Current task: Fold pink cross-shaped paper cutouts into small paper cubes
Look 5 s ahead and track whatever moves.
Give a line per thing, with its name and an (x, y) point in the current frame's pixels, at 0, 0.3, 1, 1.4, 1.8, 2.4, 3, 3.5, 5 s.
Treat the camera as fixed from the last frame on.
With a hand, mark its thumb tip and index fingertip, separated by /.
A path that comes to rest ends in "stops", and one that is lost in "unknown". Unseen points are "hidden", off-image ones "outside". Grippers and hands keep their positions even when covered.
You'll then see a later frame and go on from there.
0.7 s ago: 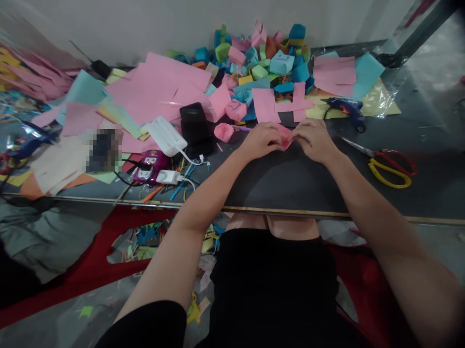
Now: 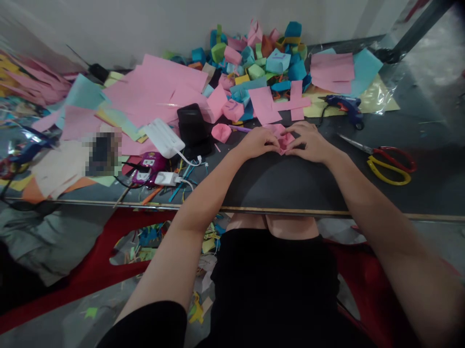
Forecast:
pink paper folded into a box: (284, 139) (284, 141) (284, 145) (283, 145) (292, 139) (282, 142) (286, 143) (288, 148) (283, 139)
left hand: (279, 150)/(278, 152) (279, 151)/(279, 153) (263, 143)/(277, 143) (265, 142)/(276, 140) (284, 151)/(277, 150) (271, 124)/(280, 120) (276, 142)/(277, 143) (277, 147)/(278, 151) (281, 143)/(281, 149)
right hand: (281, 152)/(283, 153) (282, 154)/(280, 153) (299, 133)/(290, 125) (298, 130)/(290, 127) (300, 124)/(295, 118) (291, 137)/(284, 137) (298, 132)/(284, 133) (290, 140)/(279, 143) (286, 142)/(286, 152)

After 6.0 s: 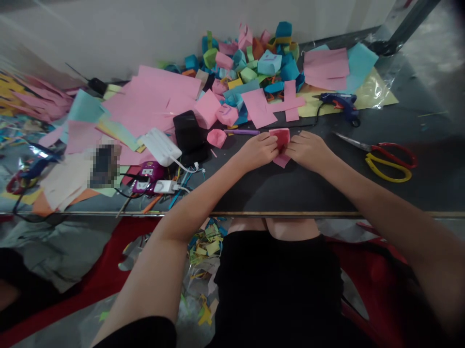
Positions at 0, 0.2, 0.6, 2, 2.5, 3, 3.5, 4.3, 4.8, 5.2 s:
left hand: (277, 147)/(275, 155) (276, 153)/(274, 157) (278, 166)/(277, 161) (274, 166)/(277, 157) (274, 166)/(279, 154) (270, 166)/(276, 152) (265, 162)/(275, 151) (279, 171)/(276, 154) (268, 165)/(274, 157) (266, 157)/(272, 153)
right hand: (284, 147)/(285, 154) (287, 151)/(286, 157) (291, 162)/(284, 157) (289, 165)/(285, 152) (288, 165)/(282, 152) (288, 165)/(282, 151) (290, 163)/(283, 153) (292, 163)/(289, 156) (295, 163)/(290, 158) (297, 164)/(290, 156)

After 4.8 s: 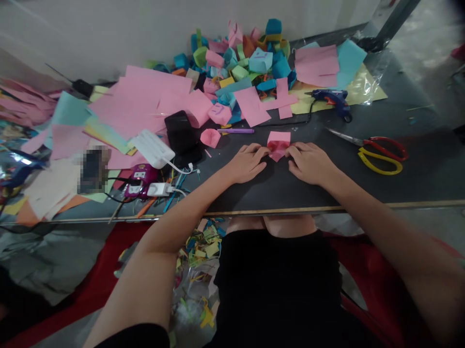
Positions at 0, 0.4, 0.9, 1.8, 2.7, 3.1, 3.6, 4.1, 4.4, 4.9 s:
pink paper folded into a box: (278, 144) (277, 145) (279, 143) (277, 139) (280, 130) stops
left hand: (264, 163)/(269, 155) (261, 155)/(267, 151) (269, 162)/(271, 150) (272, 158)/(271, 144) (277, 129)/(275, 120) (273, 131)/(268, 122) (271, 128)/(272, 127) (272, 139)/(268, 138) stops
right hand: (290, 160)/(285, 155) (292, 161)/(285, 153) (290, 160)/(286, 156) (283, 150)/(281, 150) (280, 138)/(277, 137) (281, 136)/(276, 140) (281, 137)/(279, 143) (280, 134)/(276, 141) (275, 137)/(276, 140) (278, 135)/(276, 139)

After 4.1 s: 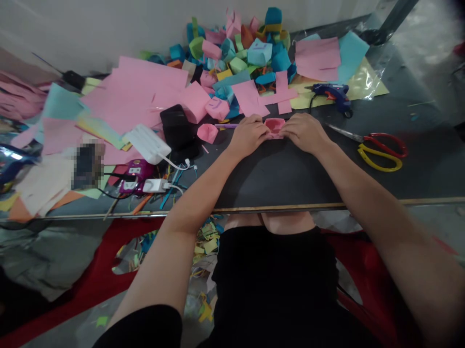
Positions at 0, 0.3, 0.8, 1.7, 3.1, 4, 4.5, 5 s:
left hand: (271, 135)/(267, 134) (272, 134)/(269, 136) (271, 133)/(268, 137) (271, 135)/(270, 136) (273, 136)/(272, 137) (274, 138)/(270, 138) (273, 134)/(275, 133) (278, 141)/(277, 134)

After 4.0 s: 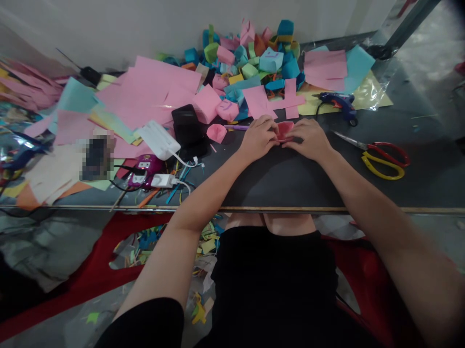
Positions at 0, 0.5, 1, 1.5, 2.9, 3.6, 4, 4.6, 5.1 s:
pink paper folded into a box: (285, 131) (285, 132) (283, 136) (283, 137) (270, 137) (289, 136) (291, 132) (280, 134) (279, 134)
small pink open paper box: (217, 132) (217, 132) (217, 132) (217, 132) (217, 132) (217, 132) (221, 133) (282, 123) (279, 128)
left hand: (280, 141)/(275, 141) (280, 138)/(281, 137) (284, 145)/(283, 138) (286, 144)/(283, 140) (271, 149)/(270, 117) (279, 143)/(272, 113) (231, 137)/(221, 133) (274, 113)/(277, 122) (279, 154)/(283, 112)
right hand: (280, 141)/(281, 141) (284, 137)/(285, 143) (281, 142)/(283, 146) (284, 141)/(284, 147) (294, 123)/(292, 119) (296, 111)/(279, 126) (304, 107)/(282, 123) (278, 140)/(282, 114) (274, 140)/(277, 116)

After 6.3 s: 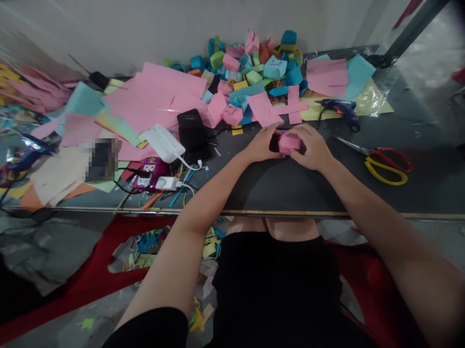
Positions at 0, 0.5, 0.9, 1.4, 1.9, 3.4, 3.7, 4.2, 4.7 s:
pink paper folded into a box: (289, 145) (290, 146) (289, 147) (291, 146) (293, 133) (257, 131) stops
small pink open paper box: (289, 141) (290, 143) (288, 144) (291, 144) (293, 132) (257, 130) stops
left hand: (283, 158)/(286, 124) (282, 158)/(286, 127) (281, 157)/(286, 128) (286, 160)/(288, 123) (286, 148)/(283, 114) (264, 124)/(260, 120) (255, 121)/(256, 114) (235, 119)/(232, 112) (252, 124)/(256, 121)
right hand: (287, 152)/(280, 134) (282, 152)/(277, 142) (279, 152)/(275, 136) (281, 159)/(281, 122) (284, 147)/(293, 110) (298, 136)/(294, 125) (298, 136)/(293, 128) (299, 136)/(292, 128) (300, 136)/(292, 135)

